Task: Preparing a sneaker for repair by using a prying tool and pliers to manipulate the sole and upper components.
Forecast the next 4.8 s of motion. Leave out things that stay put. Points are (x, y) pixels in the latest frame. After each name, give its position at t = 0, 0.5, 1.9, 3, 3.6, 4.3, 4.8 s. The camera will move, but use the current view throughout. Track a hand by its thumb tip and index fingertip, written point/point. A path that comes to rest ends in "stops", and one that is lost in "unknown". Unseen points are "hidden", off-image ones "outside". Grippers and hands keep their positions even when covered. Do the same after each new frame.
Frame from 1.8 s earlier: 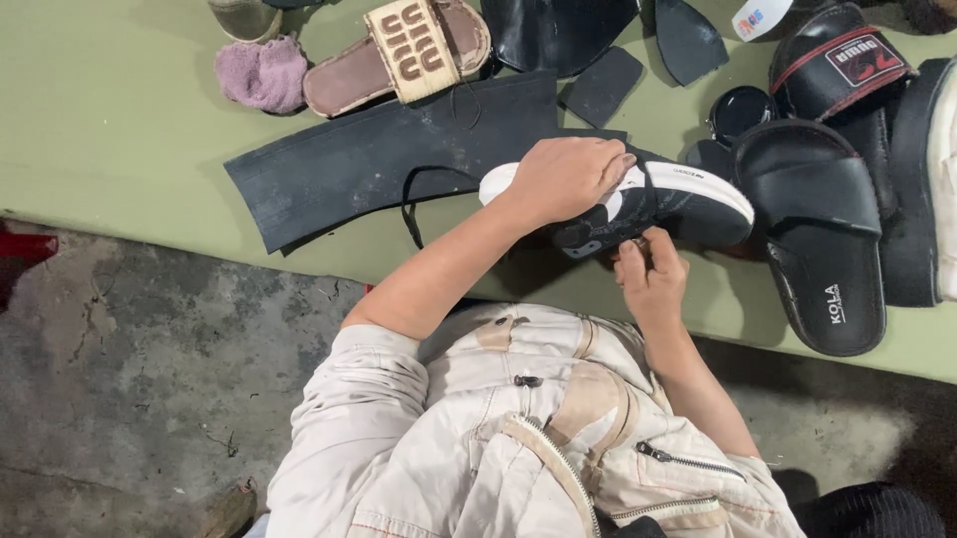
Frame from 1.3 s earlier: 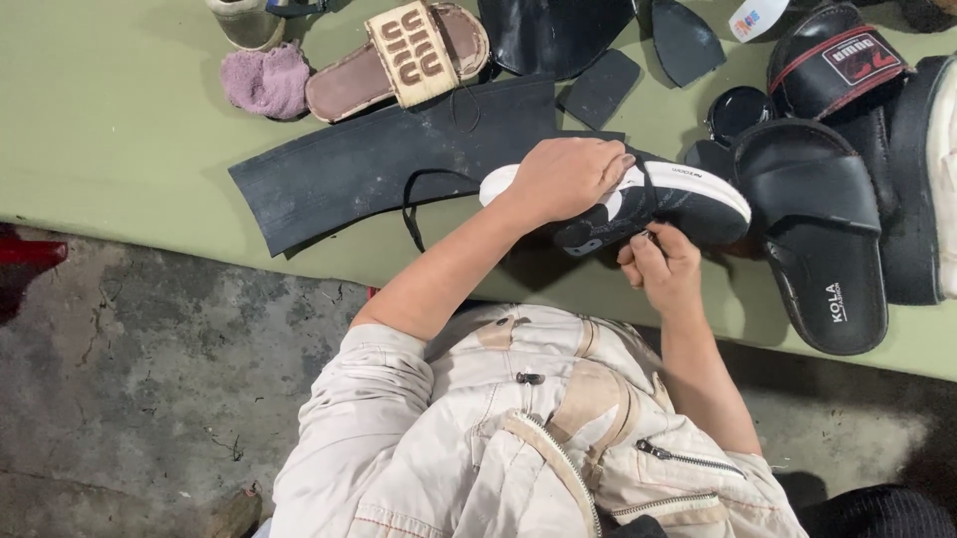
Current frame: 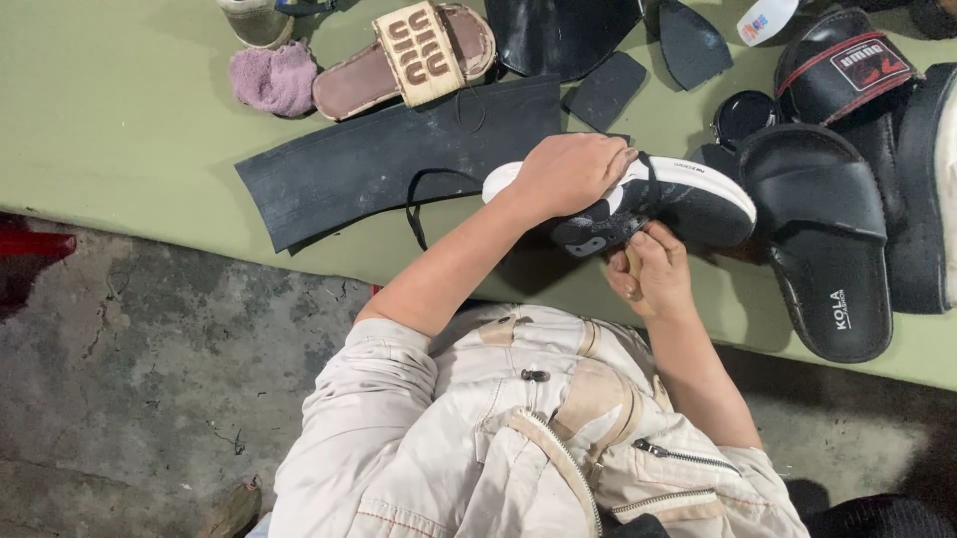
wooden-handled awl: (636, 257) (644, 236) (648, 235) (656, 242) (658, 245) (666, 252) (665, 260)
left hand: (626, 153)/(609, 171) (622, 153)/(603, 175) (622, 147)/(599, 175) (619, 182)/(621, 158) (628, 204)/(625, 167) stops
right hand: (631, 232)/(634, 249) (634, 240)/(642, 232) (649, 235)/(650, 240) (653, 249)/(667, 242) (659, 250)/(656, 252) (665, 259)/(675, 245) (653, 264)/(673, 249)

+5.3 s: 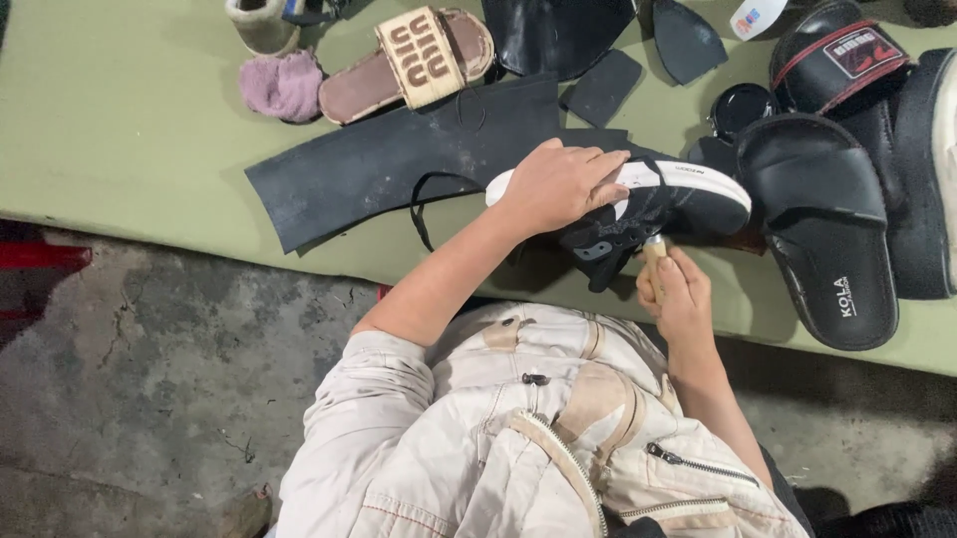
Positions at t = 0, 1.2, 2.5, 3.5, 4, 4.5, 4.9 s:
wooden-handled awl: (655, 257) (630, 257) (636, 246) (619, 270) (630, 240) (623, 235) (635, 225)
left hand: (623, 191)/(621, 155) (585, 248)/(618, 161) (588, 184)/(617, 158) (605, 193)/(616, 166) (606, 184)/(617, 160) stops
right hand: (665, 256)/(644, 263) (612, 268)/(612, 229) (636, 255)/(640, 210) (632, 232)/(613, 235) (625, 233)/(616, 234) (625, 230)/(614, 232) (628, 237)/(632, 213)

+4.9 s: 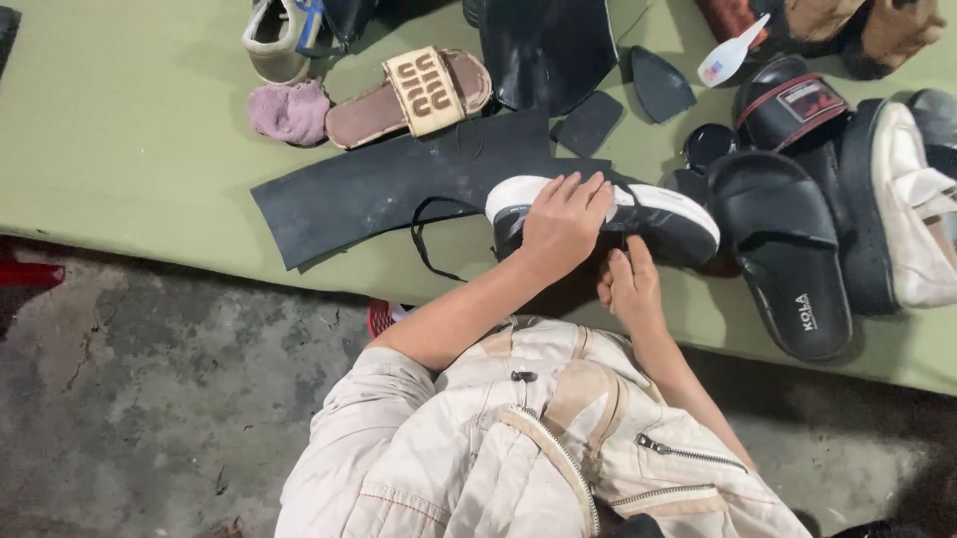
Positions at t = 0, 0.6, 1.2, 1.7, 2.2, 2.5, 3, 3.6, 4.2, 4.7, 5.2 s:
wooden-handled awl: (624, 247) (628, 250) (633, 253) (656, 246) (660, 186) (665, 195) (645, 276) (635, 263) (638, 267) (634, 264) (635, 258)
left hand: (603, 204)/(607, 190) (601, 193)/(604, 184) (602, 191)/(601, 186) (598, 158)/(601, 170) (590, 158)/(604, 158) (601, 167)/(605, 169) (602, 211)/(599, 211) (600, 200)/(594, 205) (606, 199)/(608, 184) stops
right hand: (618, 257)/(620, 236) (615, 249)/(630, 224) (616, 250)/(637, 219) (638, 209)/(639, 207) (666, 208)/(672, 201) (671, 204)/(668, 189) (633, 266)/(639, 255) (629, 255)/(639, 246) (624, 263)/(636, 244) (618, 259)/(630, 241) (620, 253)/(632, 237)

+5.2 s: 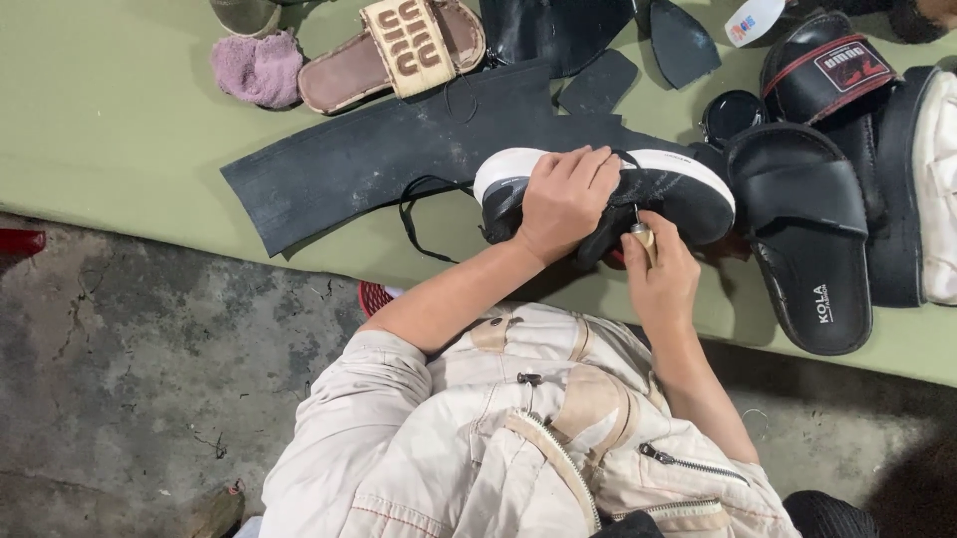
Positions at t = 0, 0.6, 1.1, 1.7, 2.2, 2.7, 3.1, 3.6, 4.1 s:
black sneaker with white sole: (618, 200) (618, 198) (613, 199) (608, 201) (603, 194) (604, 198) (603, 205) stops
left hand: (611, 171)/(616, 159) (608, 171)/(612, 158) (624, 166)/(627, 155) (546, 225)/(533, 222) (590, 202)/(603, 151) (598, 193)/(597, 162) (596, 170)/(597, 170) stops
right hand: (628, 234)/(642, 216) (630, 233)/(638, 217) (623, 236)/(632, 219) (620, 242)/(628, 226) (623, 236)/(644, 221) (620, 240)/(629, 225) stops

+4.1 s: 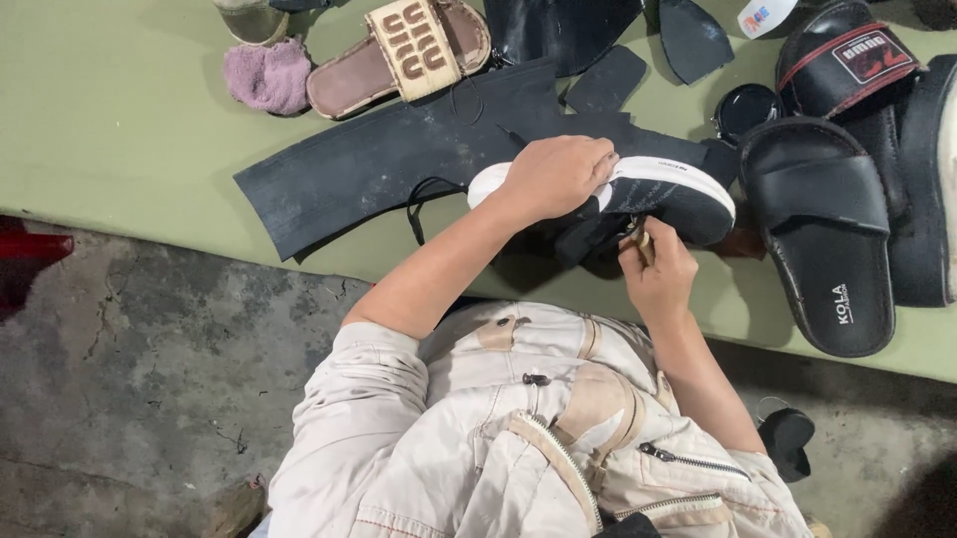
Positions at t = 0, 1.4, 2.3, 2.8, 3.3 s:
black sneaker with white sole: (610, 205) (613, 204) (611, 206) (613, 214) (598, 223)
wooden-handled awl: (643, 239) (647, 233) (651, 240) (631, 242) (626, 256)
left hand: (608, 164)/(605, 167) (611, 187)/(609, 165) (613, 187)/(611, 171) (615, 202)/(610, 186) (561, 74)/(568, 75)
right hand: (632, 236)/(640, 228) (650, 235)/(658, 224) (644, 230)/(653, 229) (645, 215)/(634, 250) (687, 276)/(673, 266)

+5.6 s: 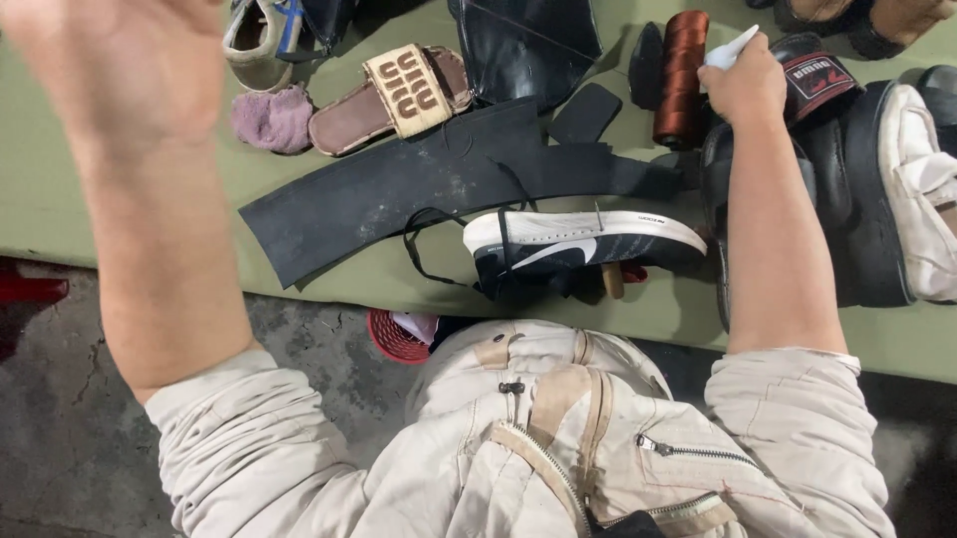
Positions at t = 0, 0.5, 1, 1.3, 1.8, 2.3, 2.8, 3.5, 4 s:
small white glue bottle: (725, 55) (722, 48) (715, 36) (708, 40) stops
spool of reddish-brown thread: hidden hidden (640, 145) (624, 140) (663, 85) (648, 76) (648, 70) (661, 95) (661, 95)
long curved black rubber sheet: (404, 179) (404, 179) (404, 179) (404, 179) (404, 179) (410, 185) (397, 196) (239, 182) (264, 174)
black KOLA slide sandal: (721, 194) (721, 194) (721, 194) (721, 194) (721, 194) (721, 194) (721, 194) (721, 194) (819, 226)
black slide sandal with red-trimmed strap: (818, 82) (818, 82) (818, 82) (818, 82) (818, 82) (818, 82) (818, 82) (818, 82) (788, 119)
right hand: (702, 69)/(745, 51) (722, 42)/(749, 40) (710, 47)/(779, 26) (628, 189)/(629, 108) (656, 140)/(669, 78) (647, 127)/(669, 58) (634, 154)/(632, 101) (670, 221)/(668, 188) (796, 211)/(854, 147)

